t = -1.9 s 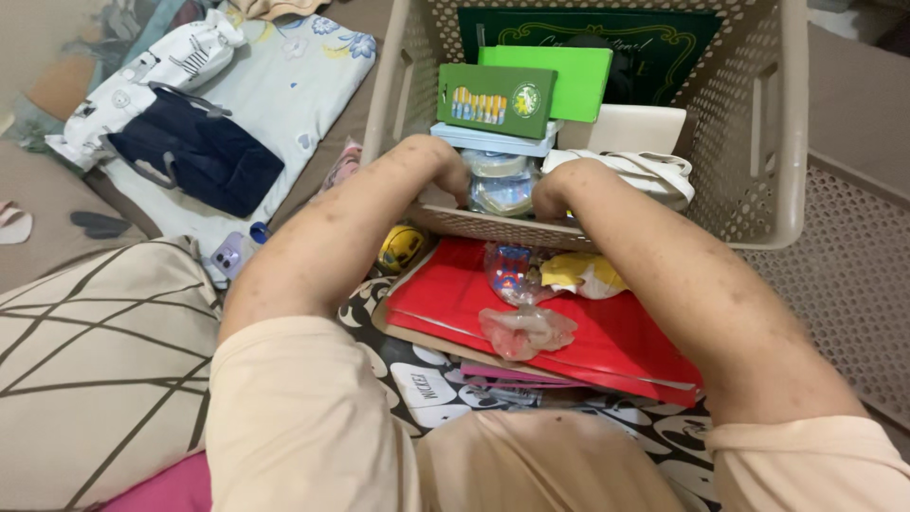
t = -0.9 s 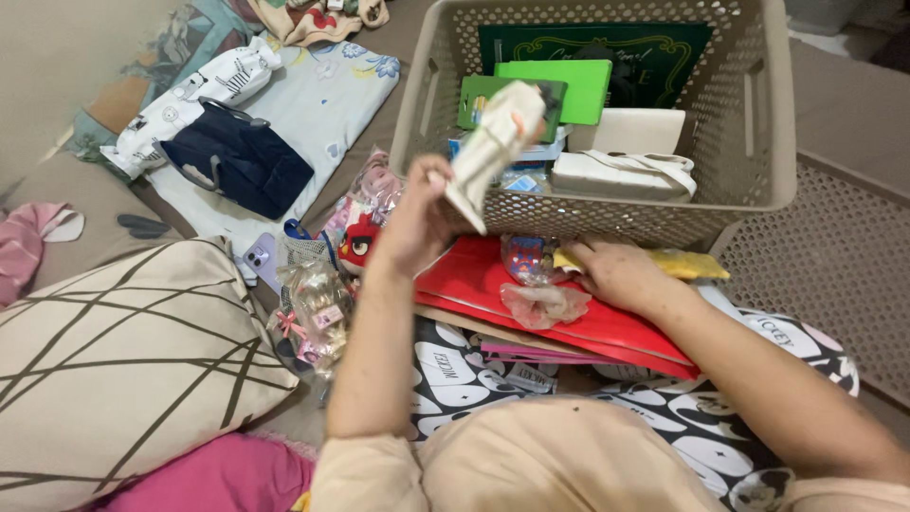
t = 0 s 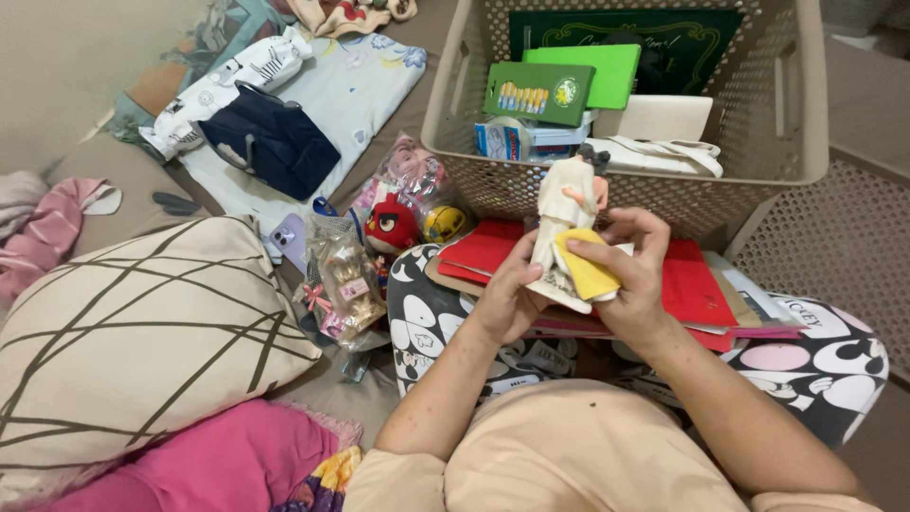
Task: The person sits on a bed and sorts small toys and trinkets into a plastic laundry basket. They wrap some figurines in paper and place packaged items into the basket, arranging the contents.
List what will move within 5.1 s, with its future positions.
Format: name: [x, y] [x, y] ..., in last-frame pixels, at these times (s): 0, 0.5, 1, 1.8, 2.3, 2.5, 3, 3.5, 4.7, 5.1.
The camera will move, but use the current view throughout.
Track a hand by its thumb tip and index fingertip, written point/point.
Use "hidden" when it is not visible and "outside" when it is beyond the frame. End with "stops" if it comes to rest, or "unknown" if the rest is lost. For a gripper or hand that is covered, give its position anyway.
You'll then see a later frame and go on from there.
bride and groom figurine: [567, 228] [587, 234] [594, 237] [591, 255] [587, 258] [586, 236] [584, 235] [575, 230] [567, 244] [561, 243]
yellow and white cloth: [590, 263] [594, 248] [606, 225] [609, 226] [603, 234] [548, 278] [574, 255] [547, 288] [617, 243] [618, 241]
left hand: [537, 266]/[559, 228] [562, 286]/[578, 235] [581, 295]/[572, 239] [575, 302]/[580, 247] [558, 294]/[577, 246] [538, 295]/[568, 240] [539, 293]/[566, 234] [519, 281]/[561, 235] [509, 252]/[562, 232] [503, 252]/[555, 231]
right hand: [571, 268]/[573, 245] [587, 264]/[584, 226] [592, 248]/[606, 213] [622, 229]/[607, 231] [616, 243]/[603, 240] [577, 280]/[564, 274] [592, 277]/[573, 263] [575, 292]/[560, 285] [629, 223]/[630, 216] [627, 216]/[626, 214]

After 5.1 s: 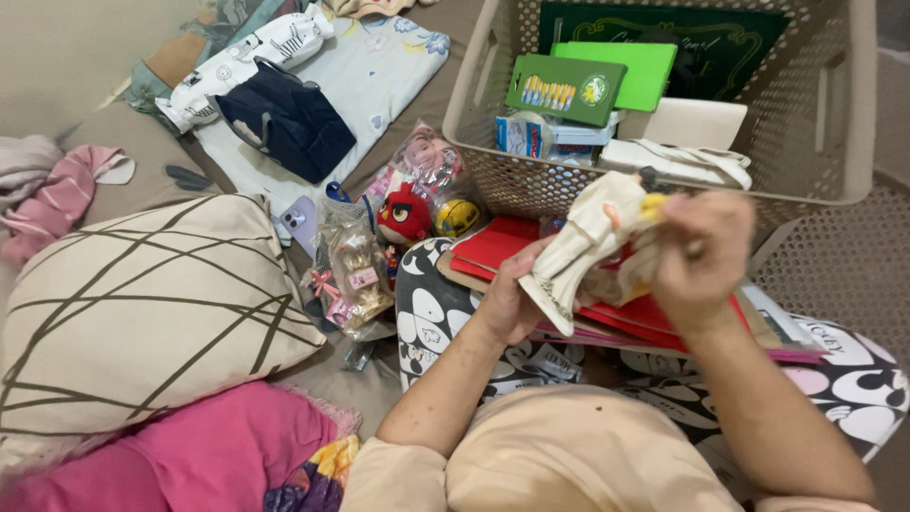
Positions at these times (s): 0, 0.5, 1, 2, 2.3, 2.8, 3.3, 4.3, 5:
bride and groom figurine: [583, 247] [571, 240] [588, 245] [594, 244] [579, 231] [532, 236] [568, 275] [583, 277] [577, 273]
yellow and white cloth: [644, 249] [606, 247] [574, 240] [551, 289] [583, 312] [628, 290] [591, 264] [613, 248] [627, 258]
left hand: [524, 252]/[576, 234] [518, 249]/[566, 228] [540, 260]/[575, 234] [536, 257]/[573, 230] [525, 251]/[555, 210] [526, 241]/[542, 219] [543, 244]/[567, 210] [581, 271]/[574, 216] [577, 269]/[570, 215]
right hand: [656, 223]/[656, 222] [620, 266]/[611, 255] [595, 274]/[574, 255] [565, 311]/[552, 298] [566, 324]/[568, 298] [624, 286]/[635, 269] [599, 260]/[592, 246] [606, 246]/[622, 234] [629, 232]/[639, 223]

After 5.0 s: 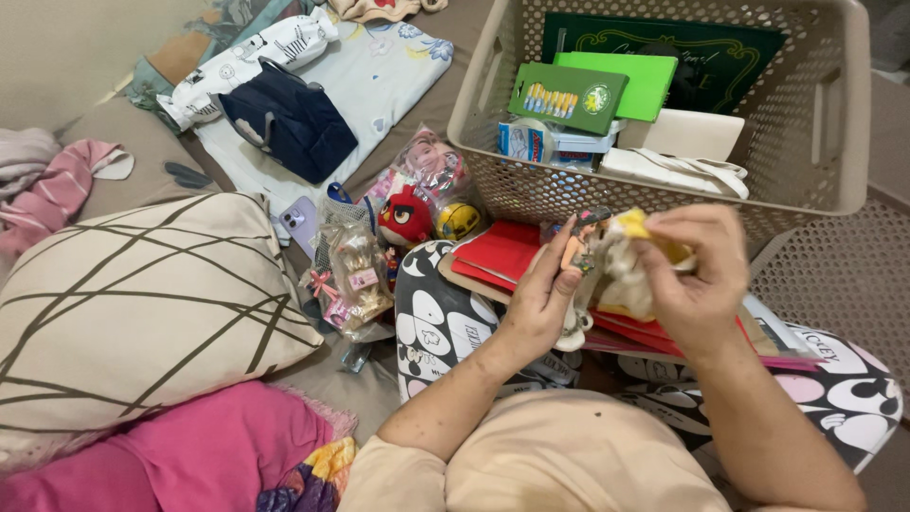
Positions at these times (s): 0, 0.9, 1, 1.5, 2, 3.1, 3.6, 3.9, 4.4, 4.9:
bride and groom figurine: [580, 277] [589, 298] [583, 292] [573, 275] [552, 251] [560, 261] [559, 261] [546, 252] stops
yellow and white cloth: [630, 263] [646, 247] [641, 237] [572, 244] [572, 322] [632, 264] [587, 257] [639, 290] stops
left hand: [580, 273]/[573, 220] [570, 277]/[594, 240] [569, 272]/[590, 233] [547, 241]/[574, 210] [524, 230]/[545, 195] [531, 235]/[548, 198] [533, 234]/[544, 200] [520, 229]/[530, 195] [523, 232]/[534, 199] [517, 233]/[525, 198]
right hand: [632, 238]/[642, 228] [663, 224]/[640, 207] [650, 230]/[637, 215] [596, 276]/[574, 248] [599, 326]/[569, 313] [587, 287]/[572, 268] [580, 290]/[579, 282] [574, 315]/[566, 305] [578, 321]/[570, 309] [574, 324]/[572, 312]

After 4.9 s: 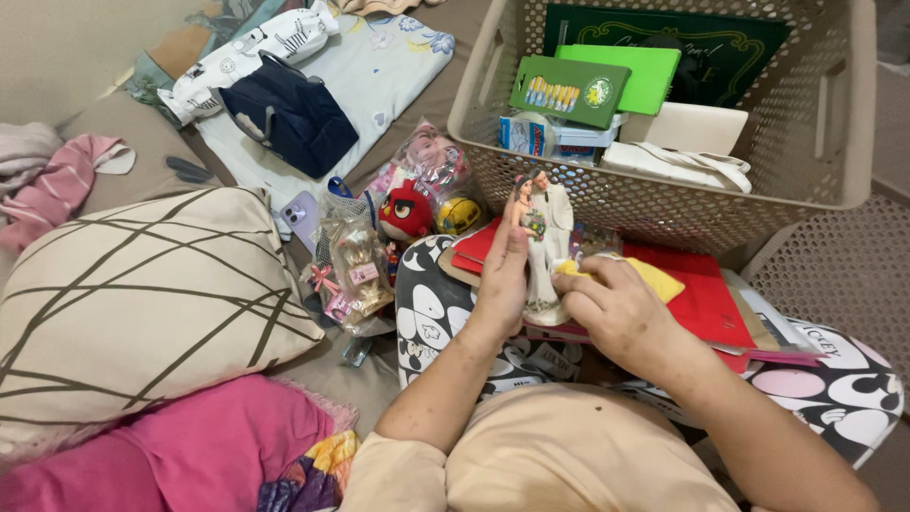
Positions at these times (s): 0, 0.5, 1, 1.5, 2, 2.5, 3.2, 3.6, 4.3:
bride and groom figurine: [545, 245] [555, 241] [536, 243] [543, 244] [509, 229] [553, 182] [542, 236] stops
yellow and white cloth: [636, 277] [562, 291] [572, 298] [622, 286] [685, 289] [715, 271] [668, 259] stops
left hand: [519, 224]/[528, 189] [523, 228]/[530, 188] [509, 224]/[517, 187] [507, 226]/[525, 193] [471, 209]/[486, 177] [550, 199]/[544, 150] [530, 269]/[558, 244] [547, 277]/[557, 232] [571, 149]/[561, 141]
right hand: [576, 314]/[573, 303] [577, 314]/[580, 307] [590, 319]/[588, 317] [578, 319]/[571, 319] [706, 259]/[707, 243] [697, 223]/[707, 206] [604, 270]/[597, 251] [613, 274]/[600, 258] [612, 172]/[608, 165]

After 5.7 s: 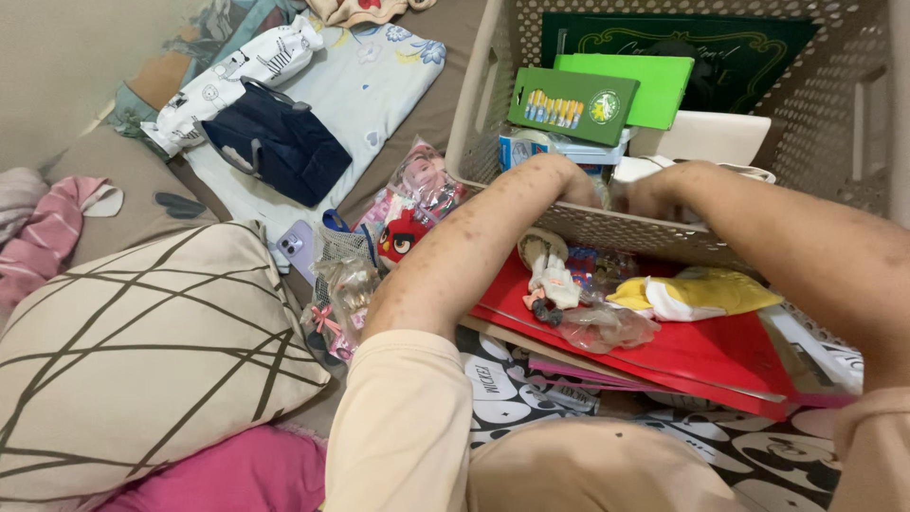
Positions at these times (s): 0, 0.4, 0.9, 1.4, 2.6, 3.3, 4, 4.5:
yellow and white cloth: [692, 294] [692, 294] [692, 294] [692, 294] [665, 306] [662, 296] [634, 380] [617, 375]
blue souvenir in clear plastic wrap: hidden hidden hidden hidden [572, 274] [601, 349] [585, 362] [586, 361]
blue and clear tape packet: [523, 149] [523, 149] [516, 148] [506, 147] [527, 185] stops
left hand: [577, 212]/[572, 207] [573, 206]/[570, 200] [548, 170]/[536, 146] [553, 176]/[550, 167] [541, 245]/[556, 204] [573, 299]/[590, 284] [536, 300]/[561, 326] [537, 306]/[561, 330]
right hand: [628, 237]/[615, 221] [611, 216]/[586, 200] [618, 230]/[593, 212] [635, 202]/[624, 199] [677, 341]/[663, 298] [708, 349]/[728, 314] [651, 421]/[613, 398] [622, 439]/[587, 406]

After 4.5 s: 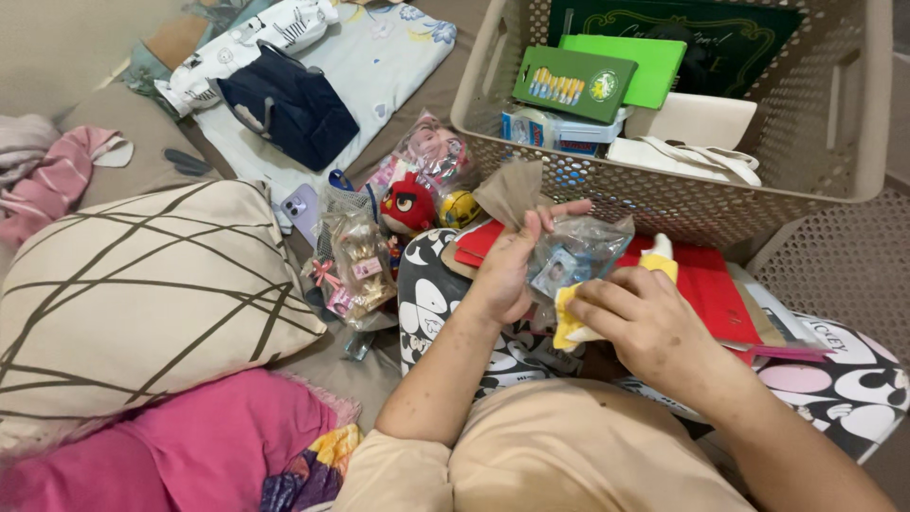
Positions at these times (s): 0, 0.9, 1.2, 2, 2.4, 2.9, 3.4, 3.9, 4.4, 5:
yellow and white cloth: [597, 303] [613, 266] [592, 268] [571, 282] [618, 272] [563, 287] [569, 286] [597, 289] [586, 295] [601, 270]
blue souvenir in clear plastic wrap: [570, 260] [560, 267] [557, 267] [571, 249] [566, 262] [577, 239] [577, 238] [576, 244] [568, 253] [561, 266]
left hand: [530, 211]/[550, 234] [526, 218]/[563, 232] [530, 223]/[557, 244] [540, 225]/[585, 227] [533, 223]/[580, 218] [534, 220]/[559, 241] [530, 217]/[555, 238] [527, 215]/[552, 235] stops
right hand: [598, 330]/[569, 298] [634, 284]/[605, 250] [617, 287]/[588, 256] [610, 285]/[577, 255] [639, 293]/[607, 265] [594, 296]/[565, 266] [577, 310]/[548, 276] [566, 323]/[542, 289] [589, 321]/[565, 291] [615, 275]/[597, 252]

